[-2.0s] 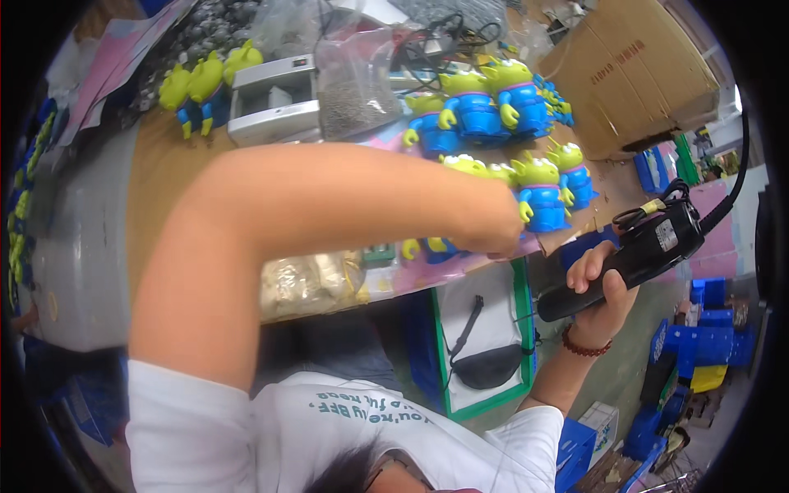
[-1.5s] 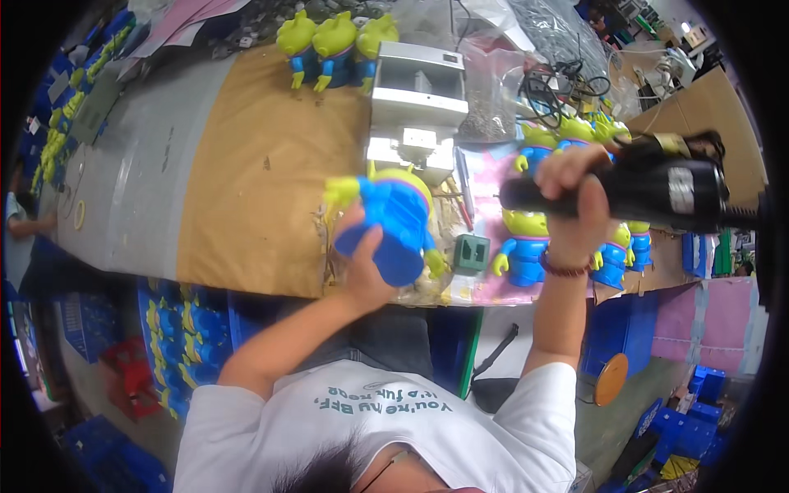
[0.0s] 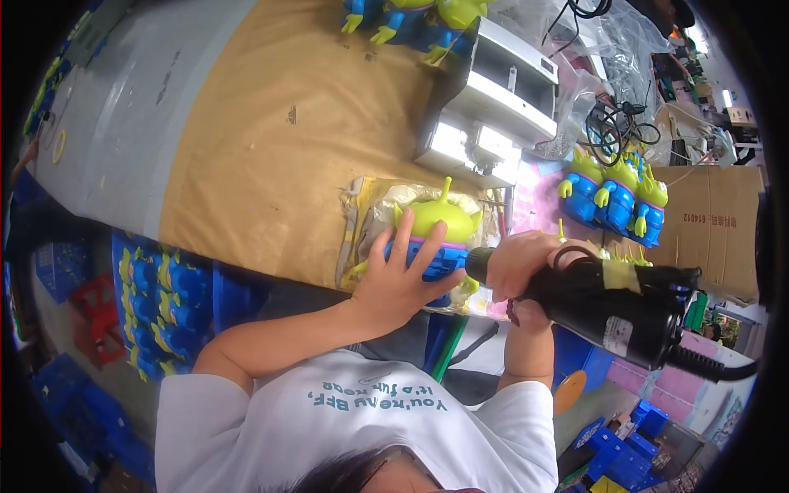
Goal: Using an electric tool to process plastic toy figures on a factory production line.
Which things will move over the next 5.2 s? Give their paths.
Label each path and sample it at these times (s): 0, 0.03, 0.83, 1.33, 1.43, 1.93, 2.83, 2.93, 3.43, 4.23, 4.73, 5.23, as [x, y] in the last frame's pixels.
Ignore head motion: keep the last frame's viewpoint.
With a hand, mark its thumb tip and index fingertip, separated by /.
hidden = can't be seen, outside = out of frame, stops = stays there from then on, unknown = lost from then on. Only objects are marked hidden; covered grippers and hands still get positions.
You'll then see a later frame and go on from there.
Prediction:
black electric screwdriver: [592, 302] [590, 302] [618, 103] [638, 262] [613, 290] [654, 313] [653, 313] [653, 343] [568, 298] [565, 306] [592, 88] [614, 108]
left hand: [434, 283]/[460, 270] [434, 283]/[459, 270] [399, 296]/[413, 250] [398, 297]/[388, 241] [398, 301]/[388, 243] [416, 261]/[417, 249] [400, 263]/[408, 252] [418, 271]/[428, 260] [399, 291]/[382, 237] stops
right hand: [518, 314]/[557, 267] [509, 310]/[545, 270] [569, 83]/[587, 60] [577, 272]/[610, 149] [546, 309]/[583, 176] [535, 320]/[567, 191] [509, 331]/[548, 202] [528, 355]/[572, 228] [482, 315]/[533, 212] [491, 334]/[538, 266] [553, 79]/[556, 56] [566, 83]/[583, 65]

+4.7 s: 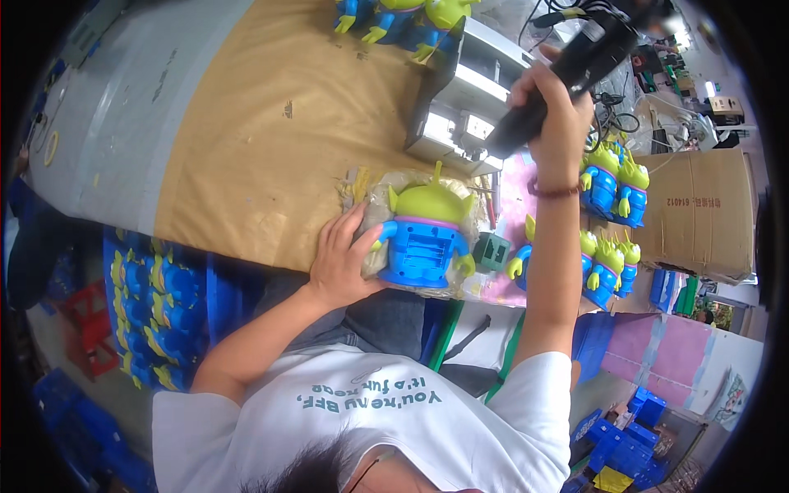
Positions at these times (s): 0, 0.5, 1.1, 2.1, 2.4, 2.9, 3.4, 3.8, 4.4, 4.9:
black electric screwdriver: [570, 76] [590, 92] [604, 289] [634, 205] [567, 62] [597, 262] [517, 342] [554, 313] [624, 282] [635, 296]
green and blue alien toy: [424, 234] [424, 234] [425, 233] [426, 233] [428, 235] [425, 234] [424, 234] [423, 236] outside outside
left hand: [391, 277]/[379, 227] [392, 277]/[379, 225] [395, 275]/[380, 225] [392, 277]/[381, 226] [393, 278]/[379, 227] [394, 277]/[382, 225] [396, 278]/[380, 225] [396, 254]/[378, 229] [283, 14]/[268, 20] [343, 10]/outside
right hand: [534, 69]/[537, 50] [546, 71]/[562, 56] [557, 315]/[582, 222] [619, 193]/[631, 147] [532, 54]/[541, 40] [552, 294]/[579, 185] [437, 345]/[449, 318] [502, 348]/[542, 271] [631, 287]/[632, 250] [631, 311]/[636, 267]

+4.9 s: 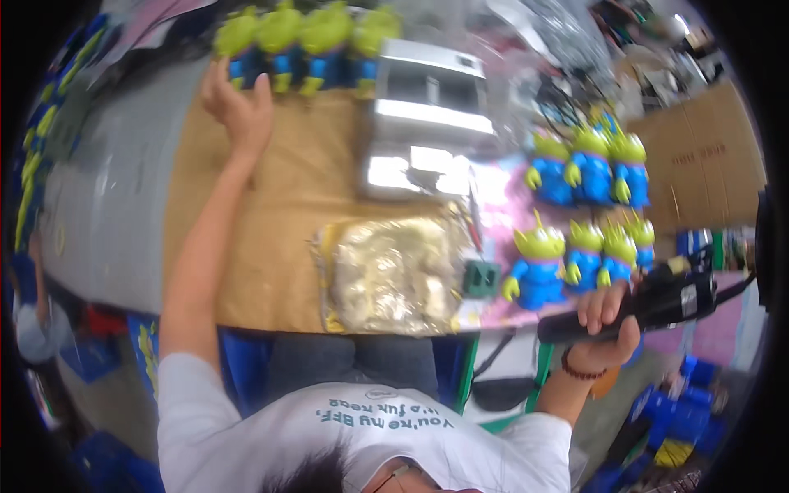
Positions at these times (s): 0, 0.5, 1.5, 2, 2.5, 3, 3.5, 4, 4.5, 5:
black electric screwdriver: [635, 308] [670, 365] [624, 190] [488, 74] [562, 292] [534, 310] [568, 138] [517, 159] [441, 323] [428, 325]
green and blue alien toy: [238, 47] [237, 72] stops
green and blue alien toy: [538, 265] [530, 254] [393, 283] [400, 274] stops
left hand: [264, 76]/[229, 60] [533, 308]/[544, 311] [375, 347]/[385, 344] [407, 333]/[429, 312] [406, 307]/[434, 292] [405, 309]/[431, 291] [391, 331]/[414, 294] [365, 308]/[347, 267] [364, 309]/[351, 269] [364, 307]/[354, 269]
right hand: [631, 328]/[634, 272] [661, 383]/[678, 322] [557, 172]/[588, 118] [442, 87]/[448, 60] [496, 305]/[527, 216] [445, 329]/[458, 309] [518, 120]/[529, 83] [478, 162]/[478, 78] [401, 358]/[427, 223] [365, 343]/[378, 274]

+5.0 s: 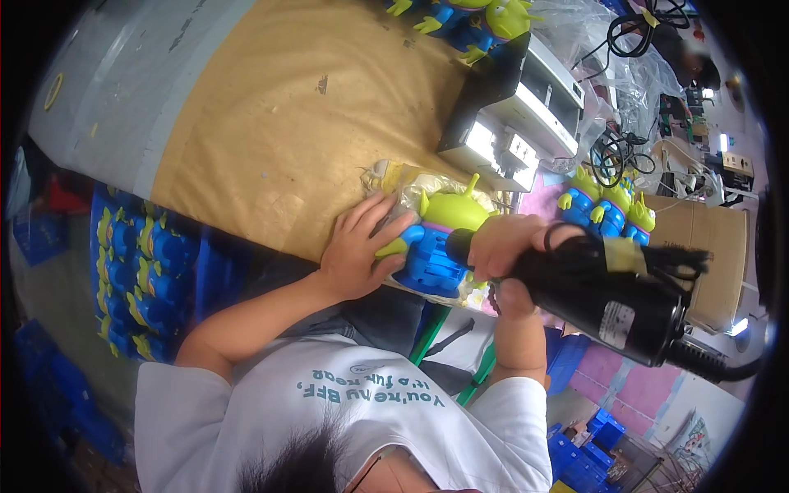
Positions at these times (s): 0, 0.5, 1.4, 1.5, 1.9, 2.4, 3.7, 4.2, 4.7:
black electric screwdriver: [579, 293] [576, 297] [652, 233] [639, 286] [583, 363] [591, 354] [551, 352] [532, 365] [658, 326]
green and blue alien toy: [444, 242] [441, 243] [446, 244] [446, 244] [448, 247] [447, 245] [448, 243] [446, 242] [406, 105]
left hand: [399, 259]/[411, 217] [396, 258]/[407, 216] [399, 280]/[403, 230] [399, 279]/[403, 232] [403, 280]/[403, 231] [400, 281]/[399, 231] [406, 284]/[404, 231] [404, 278]/[400, 232] [339, 110]/[348, 100]
right hand: [495, 298]/[538, 237] [480, 303]/[519, 257] [627, 227]/[631, 171] [610, 287]/[627, 211] [515, 364]/[559, 330] [541, 366]/[573, 316] [467, 357]/[505, 322] [455, 372]/[480, 340] [670, 337]/[677, 297]

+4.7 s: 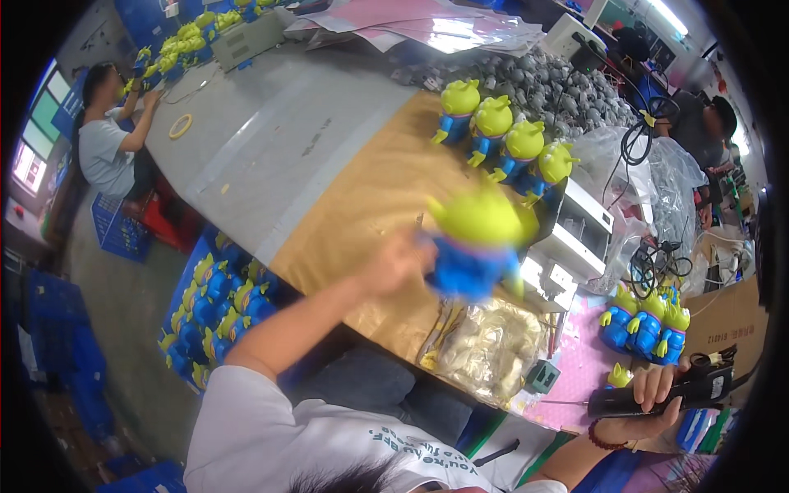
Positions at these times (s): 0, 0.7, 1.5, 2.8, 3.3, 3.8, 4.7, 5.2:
black electric screwdriver: [666, 394] [654, 424] [650, 476] [677, 386] [639, 248] [642, 328] [590, 381] [645, 272]
green and blue alien toy: [476, 244] [437, 92] [435, 106] [435, 106] [435, 106] [435, 106] hidden hidden
green and blue alien toy: [672, 333] [672, 333] [666, 326] [515, 347] [501, 350] stops
left hand: [433, 243]/[438, 235] [429, 123]/[416, 104] [660, 363]/[676, 358] [476, 376]/[480, 348] [443, 397]/[466, 382] [486, 384]/[512, 379] [498, 388]/[515, 377] [468, 382]/[494, 354]
right hand: [676, 400]/[683, 366] [652, 432]/[662, 405] [628, 475]/[650, 452] [666, 380]/[689, 343] [610, 239]/[618, 224] [626, 333]/[637, 281] [551, 394]/[577, 359] [627, 249]/[638, 236]

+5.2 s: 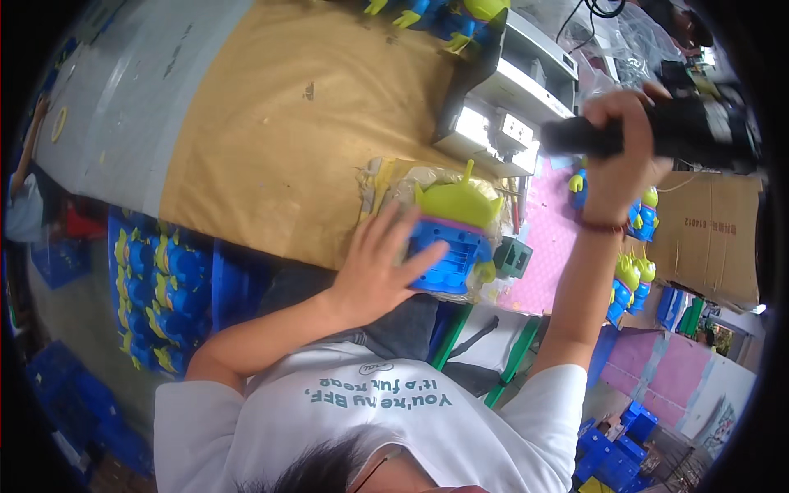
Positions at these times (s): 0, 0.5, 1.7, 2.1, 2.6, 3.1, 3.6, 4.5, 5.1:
black electric screwdriver: [653, 133] [645, 209] [560, 246] [570, 258] [657, 284] [643, 271] [640, 263] [587, 123] [617, 341]
left hand: [420, 285]/[445, 247] [412, 282]/[402, 224] [410, 280]/[401, 223] [410, 280]/[401, 221] [445, 240]/[462, 229] [448, 241]/[465, 235] [447, 241]/[466, 234] [404, 276]/[403, 226] [411, 277]/[404, 224]
right hand: [625, 96]/[636, 83] [653, 207]/[650, 115] [466, 274]/[492, 186] [455, 255]/[456, 199] [697, 309]/[710, 253] [670, 294]/[680, 236] [675, 284]/[690, 219] [587, 84]/[581, 71] [588, 363]/[629, 276]

